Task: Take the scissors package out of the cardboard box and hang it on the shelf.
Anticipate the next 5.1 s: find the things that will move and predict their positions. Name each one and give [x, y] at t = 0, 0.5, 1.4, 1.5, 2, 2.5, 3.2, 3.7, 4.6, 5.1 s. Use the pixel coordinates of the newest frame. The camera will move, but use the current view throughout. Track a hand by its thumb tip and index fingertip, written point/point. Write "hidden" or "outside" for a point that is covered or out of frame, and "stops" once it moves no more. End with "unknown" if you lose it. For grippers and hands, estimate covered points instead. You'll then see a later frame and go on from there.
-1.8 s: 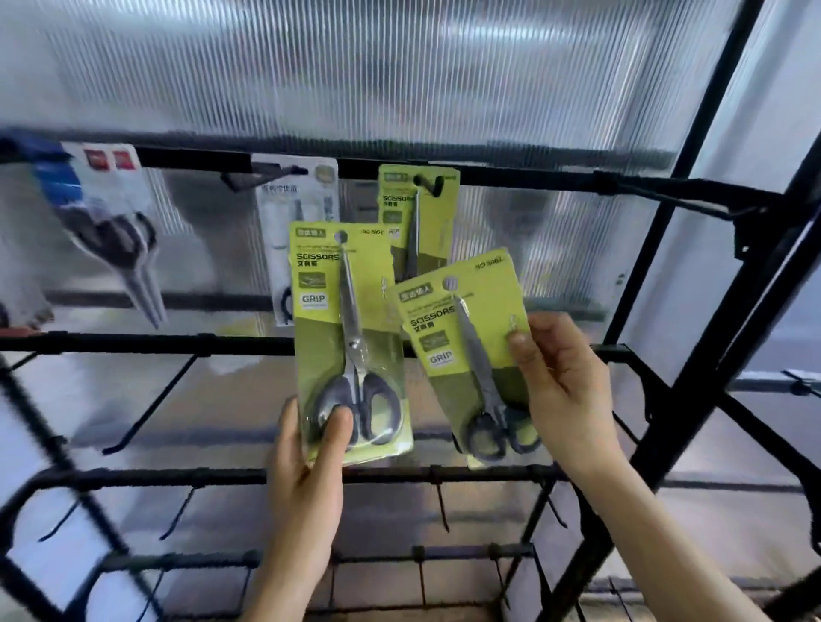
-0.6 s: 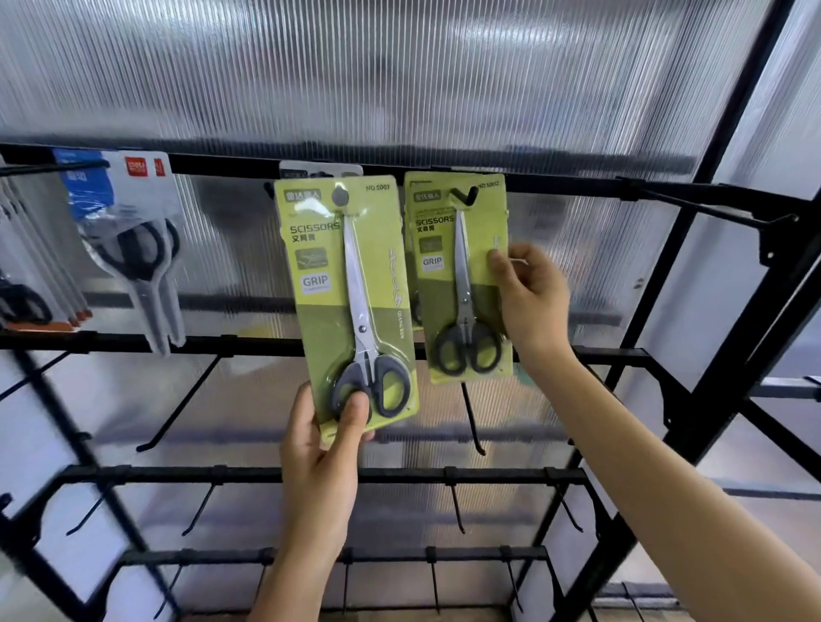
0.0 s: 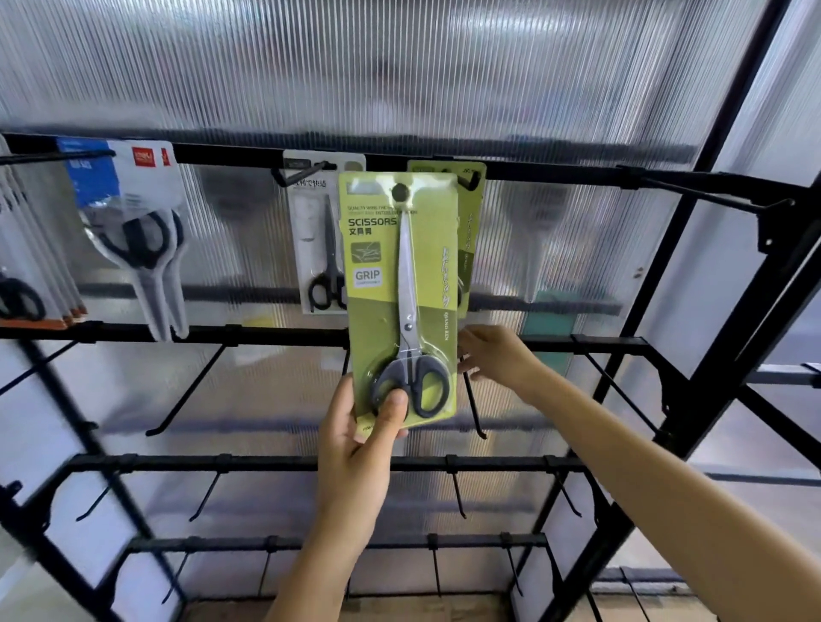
green scissors package: [403, 301] [447, 312] [472, 298] [468, 292] [445, 240] [433, 249] stops
left hand: [402, 395]/[399, 376] [427, 423]/[432, 388] [421, 397]/[430, 380] [414, 400]/[422, 380] [353, 396]/[365, 383] [517, 430]/[534, 431] outside outside outside outside
right hand: [452, 328]/[443, 351] [488, 324]/[473, 339] [506, 284]/[509, 323] [501, 282]/[491, 311] [459, 253]/[462, 252] [549, 448]/[540, 442] outside outside outside outside

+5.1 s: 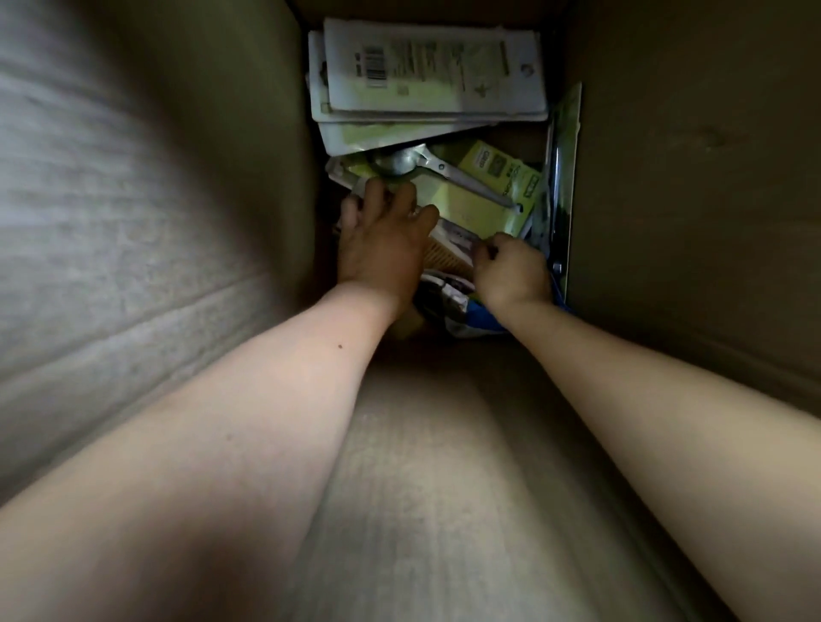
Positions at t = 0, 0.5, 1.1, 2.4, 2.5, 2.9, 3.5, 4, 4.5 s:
white scissors package: [436, 250] [424, 276] [430, 251] hidden hidden hidden hidden hidden hidden
left hand: [410, 244]/[428, 199] [406, 266]/[421, 239] [392, 242]/[402, 215] unknown
right hand: [479, 232]/[478, 245] [476, 267]/[480, 274] [511, 294]/[526, 260] unknown

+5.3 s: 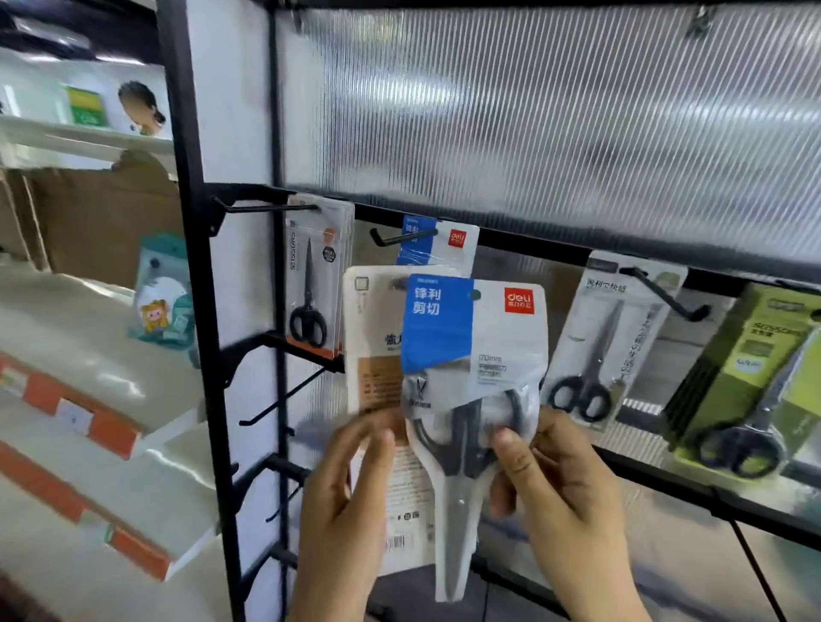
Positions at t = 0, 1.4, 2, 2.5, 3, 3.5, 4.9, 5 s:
white scissors package: [385, 417] [292, 358] [326, 325] [328, 315] [350, 343] [316, 354] [649, 442] [647, 442]
blue and white scissors package: [471, 408] [336, 334] [407, 303] [428, 297] stops
left hand: [402, 424]/[411, 411] [274, 382]/[298, 364] [321, 345]/[331, 333] [324, 338]/[312, 298] [349, 402]/[353, 368] [266, 382]/[274, 393] [525, 468]/[553, 477] [520, 463]/[551, 473]
right hand: [485, 425]/[490, 439] [363, 347]/[372, 370] [425, 313]/[420, 328] [420, 362]/[412, 353] [354, 346]/[340, 356] [360, 338]/[338, 338] [692, 492]/[680, 463] [690, 492]/[680, 461]

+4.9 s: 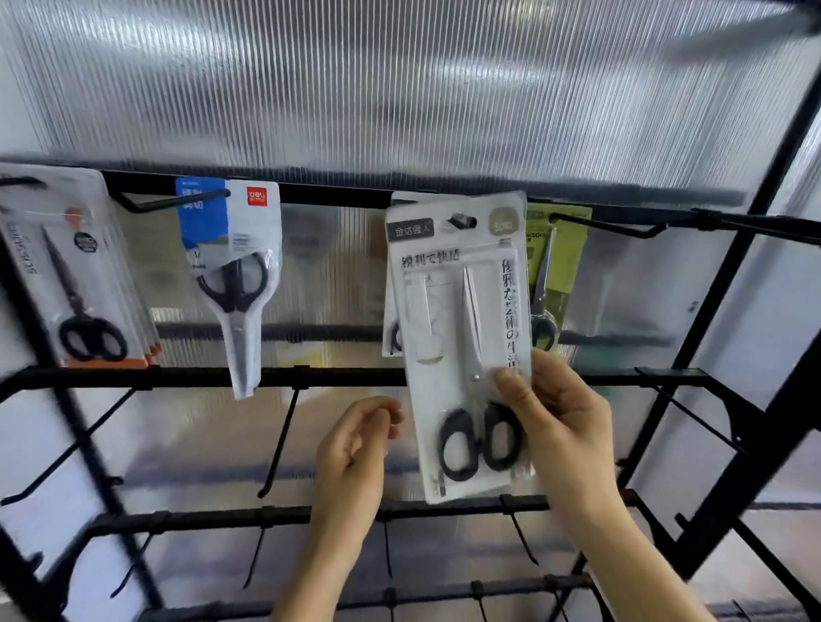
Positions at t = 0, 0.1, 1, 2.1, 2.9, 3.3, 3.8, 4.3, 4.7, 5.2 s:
white scissors package: [464, 346] [463, 347] [473, 344] [489, 279] stops
left hand: [380, 409]/[404, 406] [375, 406]/[401, 403] [377, 381]/[401, 376] [723, 565]/[738, 567] outside outside outside outside outside outside
right hand: [499, 374]/[488, 355] [498, 375]/[488, 354] [498, 353]/[497, 346] [665, 597]/[650, 582] outside outside outside outside outside outside

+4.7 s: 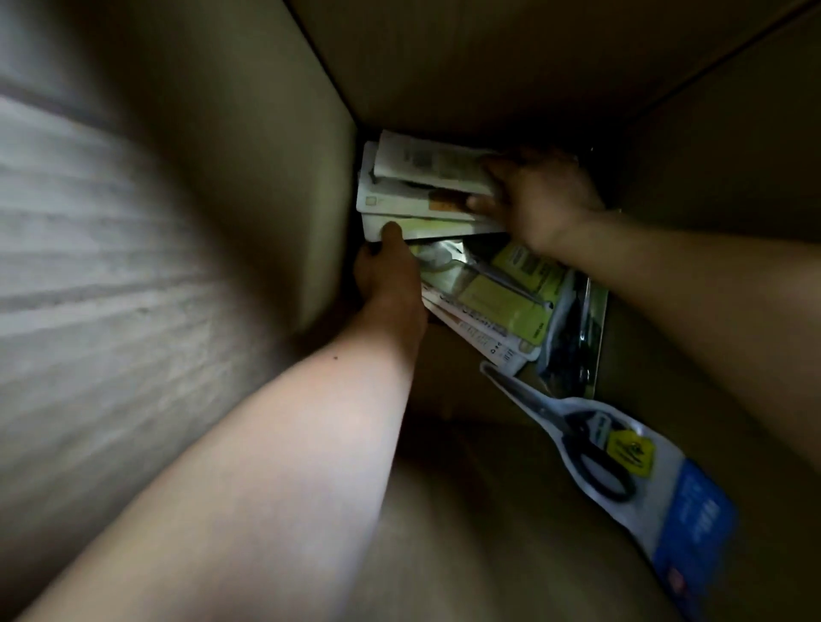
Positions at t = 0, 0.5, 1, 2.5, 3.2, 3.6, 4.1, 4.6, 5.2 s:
green scissors package: [426, 228] [487, 194] hidden hidden hidden hidden hidden hidden hidden
green scissors package: [455, 167] [628, 216] hidden hidden hidden hidden hidden hidden hidden
left hand: [393, 226]/[396, 232] [444, 182]/[416, 164] unknown
right hand: [469, 192]/[484, 161] [585, 182]/[568, 214] unknown

